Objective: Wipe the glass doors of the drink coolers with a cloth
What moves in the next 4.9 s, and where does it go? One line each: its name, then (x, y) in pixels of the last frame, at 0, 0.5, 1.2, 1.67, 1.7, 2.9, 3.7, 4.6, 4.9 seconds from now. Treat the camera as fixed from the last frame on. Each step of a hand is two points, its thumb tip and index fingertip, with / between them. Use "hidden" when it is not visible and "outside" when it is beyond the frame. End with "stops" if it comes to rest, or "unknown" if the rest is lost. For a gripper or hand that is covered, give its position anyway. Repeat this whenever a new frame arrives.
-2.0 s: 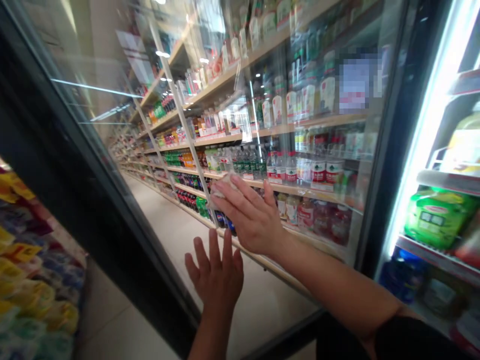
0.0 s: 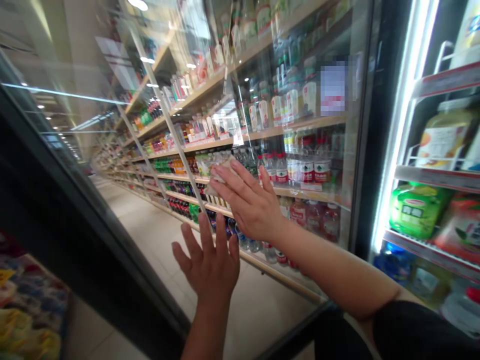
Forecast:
small white cloth: (226, 178) (256, 151) (321, 154) (345, 183) (345, 183) (299, 221) (267, 249) (256, 246) (249, 229)
black-framed glass cooler door: (221, 160) (220, 157) (218, 156) (222, 162) (222, 162) (227, 169) stops
left hand: (233, 235)/(222, 218) (231, 236)/(220, 218) (231, 236)/(218, 219) (231, 236)/(219, 218) (231, 236)/(219, 218) (234, 236)/(221, 219) (229, 246)/(215, 230) (228, 250)/(214, 236) (228, 250)/(215, 236)
right hand: (230, 199)/(210, 179) (263, 176)/(248, 148) (317, 168)/(319, 142) (340, 186)/(349, 165) (341, 187)/(350, 167) (294, 236)/(290, 221) (273, 262)/(257, 256) (262, 256)/(244, 249) (254, 245)/(236, 233)

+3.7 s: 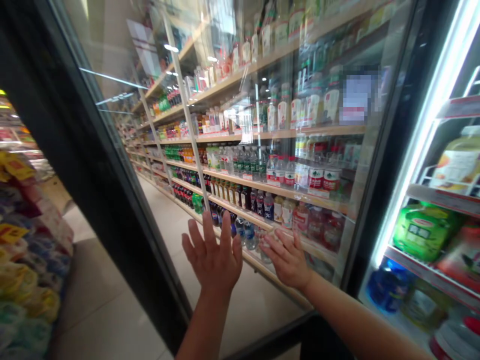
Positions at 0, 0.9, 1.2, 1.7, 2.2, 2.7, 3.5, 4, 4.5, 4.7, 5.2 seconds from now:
small white cloth: (271, 244) (261, 239) (258, 221) (234, 188) (273, 148) (319, 166) (366, 167) (326, 144) (255, 180) (255, 186) (286, 193)
black-framed glass cooler door: (247, 160) (248, 160) (246, 159) (246, 157) (240, 156) (240, 156) (239, 155) (244, 158) stops
right hand: (275, 257)/(260, 249) (266, 249)/(250, 240) (261, 237)/(246, 223) (236, 208)/(219, 190) (274, 174)/(265, 145) (315, 183)/(319, 158) (361, 173)/(370, 155) (323, 160)/(326, 132) (260, 198)/(243, 177) (259, 210)/(243, 191) (283, 212)/(275, 194)

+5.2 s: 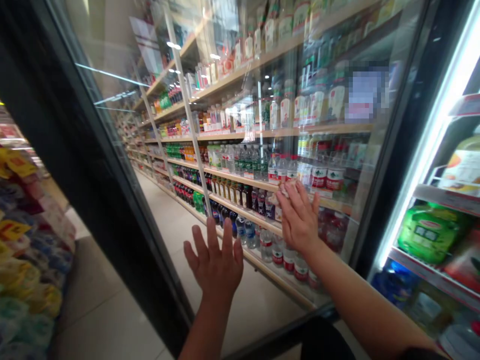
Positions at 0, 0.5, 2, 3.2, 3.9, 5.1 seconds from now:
small white cloth: (289, 192) (352, 189) (278, 262) (292, 247) (346, 243) (287, 229)
right hand: (286, 212)/(278, 193) (345, 199)/(352, 180) (283, 278)/(266, 270) (291, 260)/(286, 245) (338, 248)/(349, 234) (286, 249)/(277, 234)

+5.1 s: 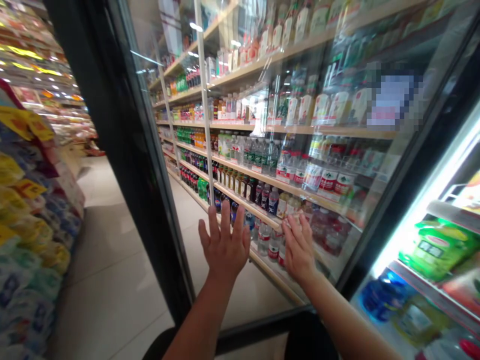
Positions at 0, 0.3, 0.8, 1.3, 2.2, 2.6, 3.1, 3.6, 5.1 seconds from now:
small white cloth: (294, 223) (270, 215) (244, 169) (255, 199) (296, 187) (333, 183) (339, 184) (329, 184) (228, 234)
black-framed glass cooler door: (269, 152) (272, 153) (270, 150) (272, 149) (262, 136) (260, 130) (262, 140) (259, 139) (261, 143)
left hand: (246, 226)/(242, 208) (246, 226)/(243, 208) (243, 228)/(238, 210) (254, 218)/(254, 195) (298, 198)/(318, 174) (334, 200)/(354, 179) (338, 198)/(363, 179) (330, 199)/(352, 181) (232, 244)/(238, 224)
right hand: (289, 242)/(284, 226) (270, 232)/(261, 212) (248, 192)/(247, 157) (292, 205)/(303, 183) (331, 205)/(350, 186) (361, 183)/(382, 164) (365, 186)/(381, 166) (362, 184)/(374, 166) (362, 189)/(376, 170)

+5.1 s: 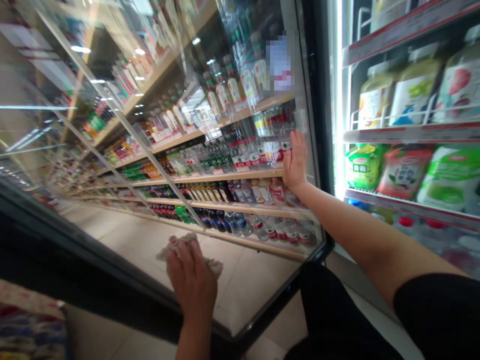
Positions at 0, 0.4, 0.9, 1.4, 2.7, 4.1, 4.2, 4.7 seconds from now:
small white cloth: (187, 254) (201, 254) (239, 228) (265, 191) (173, 187) (152, 171) (165, 193) (173, 175)
black-framed glass cooler door: (184, 155) (184, 157) (183, 157) (185, 157) (188, 163) (173, 157) stops
left hand: (201, 259)/(189, 242) (216, 262)/(208, 245) (244, 241)/(249, 217) (269, 206)/(276, 185) (205, 200)/(189, 172) (178, 225)/(142, 210) stops
right hand: (288, 152)/(291, 132) (289, 153)/(291, 132) (288, 153)/(291, 133) (288, 154)/(291, 133) (289, 155)/(292, 135) (167, 206)/(128, 185) (169, 218)/(137, 199) (189, 194)/(149, 180)

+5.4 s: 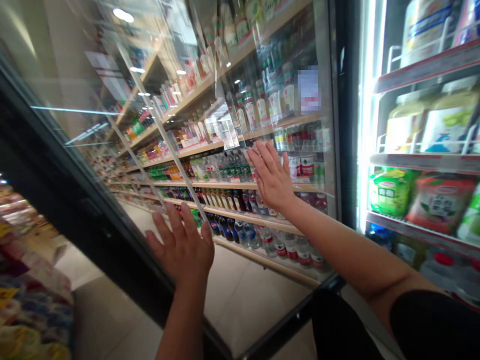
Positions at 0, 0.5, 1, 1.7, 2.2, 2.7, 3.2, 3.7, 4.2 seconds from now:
small white cloth: (261, 160) (282, 156) (305, 157) (294, 148) (254, 166) (215, 176) (208, 176) (231, 227) (261, 216)
right hand: (258, 171)/(249, 147) (278, 166)/(275, 143) (303, 159)/(305, 138) (290, 150)/(290, 127) (255, 181)/(240, 162) (226, 198)/(199, 182) (219, 201)/(197, 184) (237, 243)/(219, 238) (265, 225)/(249, 216)

